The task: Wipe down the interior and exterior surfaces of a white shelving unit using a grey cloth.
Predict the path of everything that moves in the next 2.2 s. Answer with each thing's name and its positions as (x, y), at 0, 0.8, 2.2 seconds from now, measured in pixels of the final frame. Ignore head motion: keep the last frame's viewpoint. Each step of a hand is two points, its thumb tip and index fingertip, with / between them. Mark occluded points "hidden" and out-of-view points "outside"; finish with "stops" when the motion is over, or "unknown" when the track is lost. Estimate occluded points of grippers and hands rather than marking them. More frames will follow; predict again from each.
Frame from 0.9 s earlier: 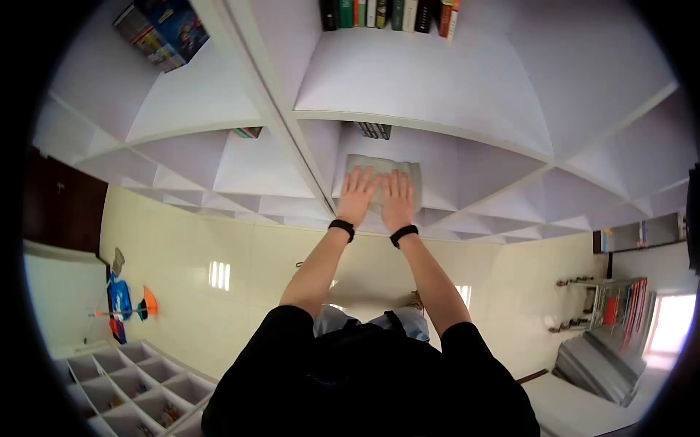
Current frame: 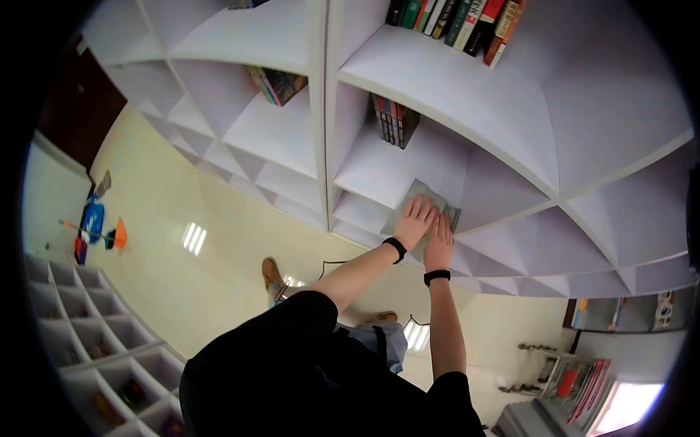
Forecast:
grey cloth: (424, 216) (421, 223) (253, 146)
left hand: (423, 224)/(435, 206) (412, 214)/(414, 208) (250, 139)/(251, 133)
right hand: (434, 233)/(438, 213) (428, 219)/(432, 215) (264, 134)/(265, 130)

